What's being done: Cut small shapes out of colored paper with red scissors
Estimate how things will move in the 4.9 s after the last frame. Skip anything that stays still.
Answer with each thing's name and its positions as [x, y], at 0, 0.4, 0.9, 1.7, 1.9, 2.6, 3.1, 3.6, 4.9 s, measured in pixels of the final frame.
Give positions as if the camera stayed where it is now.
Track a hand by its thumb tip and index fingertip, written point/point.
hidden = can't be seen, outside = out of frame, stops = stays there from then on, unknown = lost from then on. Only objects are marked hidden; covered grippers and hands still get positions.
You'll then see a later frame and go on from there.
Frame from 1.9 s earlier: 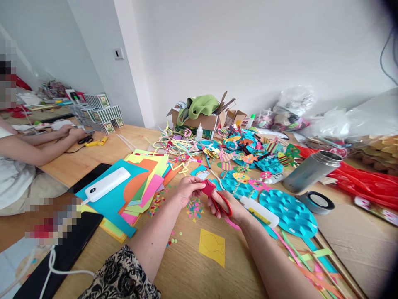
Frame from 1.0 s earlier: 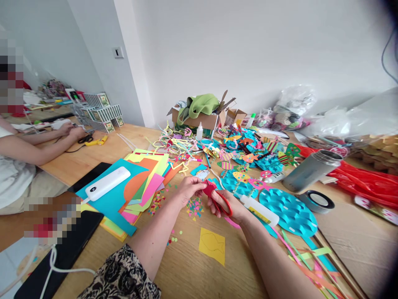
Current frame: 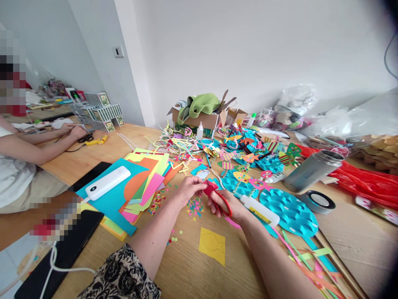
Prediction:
right hand: [209, 192]/[209, 205] [208, 191]/[210, 206] [208, 191]/[210, 205] [209, 191]/[210, 205] [209, 191]/[210, 206] [209, 192]/[211, 205] [208, 192]/[210, 205] [206, 197]/[211, 205] [205, 201]/[213, 207]

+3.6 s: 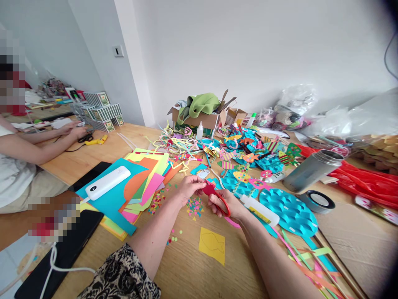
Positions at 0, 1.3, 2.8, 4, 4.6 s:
small red paper piece: [209, 189] [209, 190] [209, 190] [210, 190] [200, 188]

